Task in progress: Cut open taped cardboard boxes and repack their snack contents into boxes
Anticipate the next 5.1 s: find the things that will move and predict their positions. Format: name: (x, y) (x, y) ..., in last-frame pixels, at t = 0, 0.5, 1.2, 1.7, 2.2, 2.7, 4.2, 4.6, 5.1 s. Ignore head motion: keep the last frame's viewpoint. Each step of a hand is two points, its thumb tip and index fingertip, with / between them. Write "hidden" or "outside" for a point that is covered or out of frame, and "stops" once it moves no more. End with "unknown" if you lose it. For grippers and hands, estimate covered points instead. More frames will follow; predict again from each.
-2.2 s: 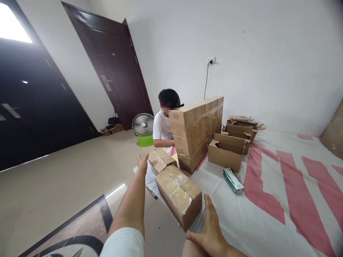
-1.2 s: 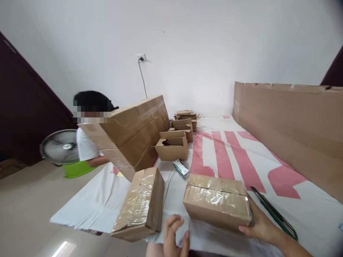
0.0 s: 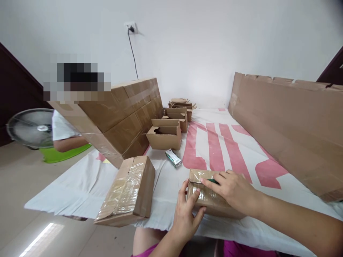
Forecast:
taped cardboard box: (214, 194) (231, 196) (232, 197) (234, 208) (234, 209) (234, 208) (234, 196) (236, 197) (234, 198)
green utility knife: (213, 182) (257, 193) (278, 196) (269, 202) (277, 214) stops
left hand: (199, 205)/(199, 190) (207, 204)/(211, 193) (207, 205)/(209, 191) (202, 207)/(204, 206) (201, 211)/(205, 212) (200, 210)/(205, 210) (198, 197)/(198, 190) (203, 198)/(201, 183) (202, 197)/(202, 194)
right hand: (219, 185)/(204, 180) (274, 199)/(243, 189) (295, 202)/(265, 191) (267, 203)/(261, 190) (258, 181)/(249, 171) (245, 185)/(248, 192) (261, 200)/(257, 186) stops

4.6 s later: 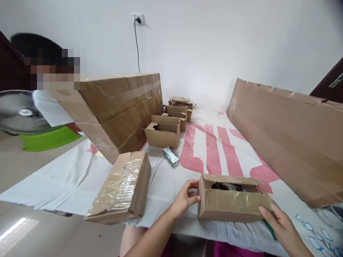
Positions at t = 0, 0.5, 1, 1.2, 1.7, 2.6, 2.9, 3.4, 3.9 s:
taped cardboard box: (234, 199) (237, 201) (246, 202) (246, 203) (265, 206) (240, 207) (227, 196) (247, 212) (242, 209)
white snack pouch with brown squares: (240, 195) (240, 195) (240, 195) (240, 195) (240, 195) (240, 195) (240, 195) (240, 195) (222, 193)
left hand: (201, 198)/(199, 183) (201, 197)/(200, 194) (210, 196)/(212, 194) (210, 196)/(211, 199) (215, 195)/(215, 201) (192, 181)/(192, 179) (182, 180)/(182, 177) (194, 209)/(196, 215) (198, 216)/(211, 203)
right hand: (259, 205)/(255, 190) (258, 205)/(255, 188) (253, 199)/(240, 191) (245, 197)/(236, 199) (273, 214)/(268, 214) (299, 235)/(294, 224) (278, 228)/(271, 210) (283, 227)/(263, 202) (228, 193)/(226, 193)

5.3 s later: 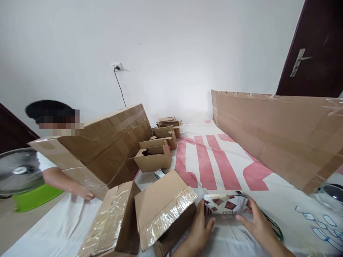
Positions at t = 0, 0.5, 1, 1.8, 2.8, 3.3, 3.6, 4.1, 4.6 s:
taped cardboard box: (165, 211) (165, 211) (165, 211) (183, 195) (185, 188) (175, 188) (161, 190) (153, 185) (147, 177)
white snack pouch with brown squares: (225, 204) (219, 167) (213, 159) (213, 162) (213, 165) (208, 190) (185, 203) (171, 202) (164, 190)
left hand: (211, 220)/(205, 198) (210, 171)/(206, 165) (207, 162)/(203, 161) (172, 222)/(174, 206) (181, 227)/(181, 224) (172, 209)/(162, 200) (172, 216)/(154, 208) (158, 201)/(144, 197) (163, 195)/(146, 192)
right hand: (240, 211)/(243, 195) (229, 169)/(228, 164) (220, 162)/(220, 160) (219, 166)/(219, 162) (220, 165)/(219, 162) (218, 180)/(214, 180) (197, 190)/(195, 190) (188, 193)/(186, 193) (181, 181)/(180, 183)

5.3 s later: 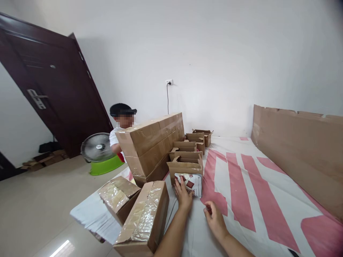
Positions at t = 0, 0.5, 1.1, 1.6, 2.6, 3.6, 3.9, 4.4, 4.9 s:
taped cardboard box: (186, 166) (187, 165) (186, 156) stops
taped cardboard box: (144, 218) (144, 218) (144, 218) (144, 218) (144, 218) (144, 218) (144, 218) (174, 218) outside
taped cardboard box: (119, 198) (119, 198) (119, 198) (119, 198) (119, 198) hidden hidden (144, 199) (144, 199)
white snack pouch with brown squares: (189, 185) (183, 180) (182, 179) (183, 179) (182, 166) stops
open empty cardboard box: (184, 148) (184, 148) (184, 145) (188, 143) (194, 140) stops
left hand: (190, 192)/(181, 177) (188, 191)/(181, 183) (190, 191)/(182, 184) (195, 194)/(187, 184) (200, 195)/(196, 189) unknown
right hand: (205, 208)/(205, 205) (205, 211)/(204, 210) (196, 140)/(197, 137) unknown

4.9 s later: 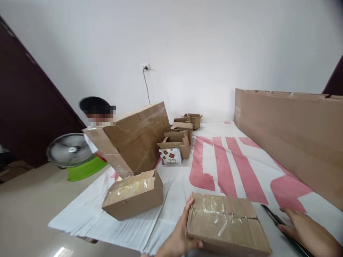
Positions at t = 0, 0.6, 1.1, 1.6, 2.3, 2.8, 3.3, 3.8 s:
taped cardboard box: (226, 224) (231, 223) (228, 222) (228, 220) (229, 220) (236, 228) (237, 220) (237, 220)
green utility knife: (284, 228) (269, 192) (209, 202) (218, 206) (274, 204) (275, 226) hidden hidden
left hand: (201, 246)/(190, 199) (206, 244)/(197, 198) (206, 245)/(197, 197) (207, 246)/(197, 198) (208, 241)/(193, 193) (202, 235)/(203, 228) (197, 246)/(205, 236) (214, 223)/(199, 194)
right hand: (278, 224)/(275, 211) (271, 199)/(267, 186) (225, 200)/(208, 194) (229, 206)/(215, 200) (286, 204)/(265, 190) (271, 221)/(265, 211) (245, 244)/(239, 231) (244, 243)/(243, 232)

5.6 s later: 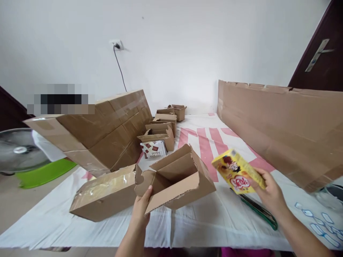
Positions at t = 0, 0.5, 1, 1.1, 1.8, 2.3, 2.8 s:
taped cardboard box: (174, 182) (168, 187) (171, 185) (172, 185) (184, 155) stops
yellow snack box: (237, 173) (223, 196) (224, 195) (224, 195) (221, 198) (192, 165) (190, 167)
left hand: (152, 184)/(151, 183) (144, 192)/(147, 197) (160, 208)/(155, 205) (167, 205)/(161, 202) (187, 189)/(185, 180) (184, 167)/(178, 160) (183, 169)/(179, 163)
right hand: (248, 177)/(251, 170) (229, 200)/(231, 183) (229, 206)/(233, 191) (229, 206)/(233, 192) (227, 210)/(228, 195) (199, 170)/(199, 156) (198, 171)/(197, 162)

